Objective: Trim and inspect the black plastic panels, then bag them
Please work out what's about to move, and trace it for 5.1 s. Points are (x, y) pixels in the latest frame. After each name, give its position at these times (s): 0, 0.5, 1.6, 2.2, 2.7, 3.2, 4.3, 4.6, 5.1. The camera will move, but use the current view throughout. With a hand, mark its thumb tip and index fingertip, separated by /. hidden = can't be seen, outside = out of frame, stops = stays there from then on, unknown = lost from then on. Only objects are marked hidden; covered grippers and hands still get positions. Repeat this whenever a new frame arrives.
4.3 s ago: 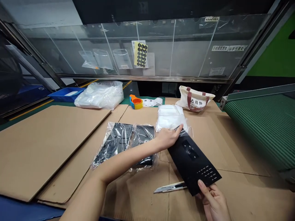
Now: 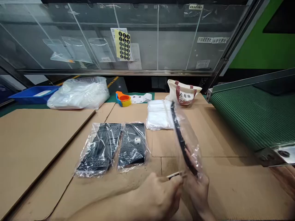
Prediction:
black plastic panel: (183, 141) (142, 167) (103, 146) (103, 145) (98, 145) stops
clear plastic bag: (186, 141) (144, 167) (102, 148) (102, 146) (97, 146) stops
black plastic panel: outside outside outside outside outside outside outside (259, 99) (162, 140)
left hand: (179, 193)/(183, 186) (145, 148)/(155, 145) (101, 138)/(93, 132) (112, 139)/(102, 133) (124, 136)/(114, 122) (167, 176)/(178, 174) (165, 175)/(174, 176) (169, 164)/(172, 156) (145, 145)/(151, 143)
right hand: (184, 163)/(182, 153) (158, 193)/(151, 182) (172, 178)/(170, 174) unknown

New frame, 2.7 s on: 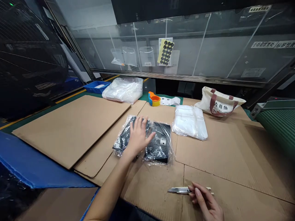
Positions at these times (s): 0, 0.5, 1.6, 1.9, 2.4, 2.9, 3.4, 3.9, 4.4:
black plastic panel: hidden hidden hidden outside (199, 146) (202, 152) (200, 152) (203, 149) (208, 147)
left hand: (155, 132)/(148, 117) (192, 185)/(206, 187) (190, 182)/(200, 187) (200, 172)/(203, 165) (177, 145)/(180, 146) (179, 143)/(176, 155) (176, 137)/(179, 148) (178, 138)/(181, 143) (182, 142)/(182, 144)
right hand: (196, 189)/(192, 184) (267, 191)/(257, 180) unknown

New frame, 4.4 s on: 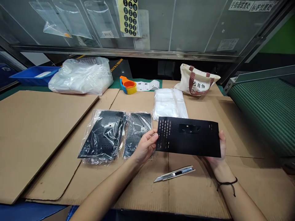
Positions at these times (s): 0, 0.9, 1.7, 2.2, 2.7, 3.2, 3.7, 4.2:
black plastic panel: (188, 137) (180, 142) (178, 142) (183, 140) (185, 141) (184, 140) stops
left hand: (160, 135)/(162, 136) (163, 135)/(155, 128) (161, 134)/(155, 127) (163, 147)/(169, 133) (168, 157)/(168, 137) (167, 151)/(168, 134) (170, 149)/(171, 130) (170, 150)/(169, 131)
right hand: (219, 129)/(206, 126) (206, 135)/(196, 133) (203, 135)/(197, 132) (208, 133)/(201, 131) (211, 135)/(206, 132) (210, 135)/(202, 133) (209, 137)/(198, 136) (207, 138)/(198, 136)

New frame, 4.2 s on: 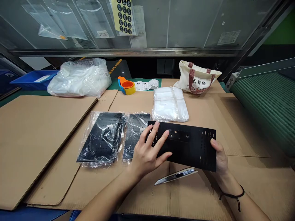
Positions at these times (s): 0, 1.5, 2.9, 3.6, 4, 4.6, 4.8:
black plastic panel: (182, 144) (172, 145) (174, 146) (174, 146) (175, 141) (177, 134) (180, 126)
left hand: (170, 152)/(168, 132) (149, 150)/(157, 145) (145, 149)/(156, 145) (146, 144)/(155, 142) unknown
right hand: (209, 138)/(200, 137) outside/(160, 204) (156, 200)/(151, 195) (150, 209)/(150, 199) (215, 124)/(207, 117) (205, 133)/(198, 130) (207, 132)/(200, 127)

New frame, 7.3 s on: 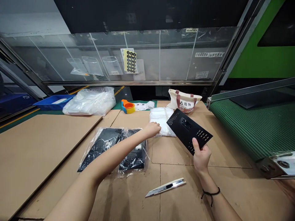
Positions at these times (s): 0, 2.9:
black plastic panel: (189, 131) (177, 135)
right hand: (193, 138)/(192, 138) (180, 145)/(182, 147)

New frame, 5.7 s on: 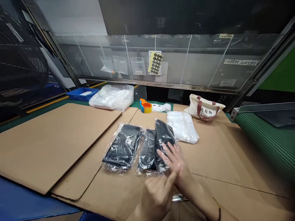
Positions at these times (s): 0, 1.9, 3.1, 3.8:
black plastic panel: (165, 144) (150, 148) stops
clear plastic bag: (166, 147) (150, 151) stops
black plastic panel: hidden (180, 159) (172, 184) (172, 186)
silver utility knife: (179, 198) (179, 198) (190, 156) (190, 156)
right hand: (164, 163)/(156, 152) (202, 183)/(195, 177) (195, 159)/(188, 161) (195, 159)/(191, 160)

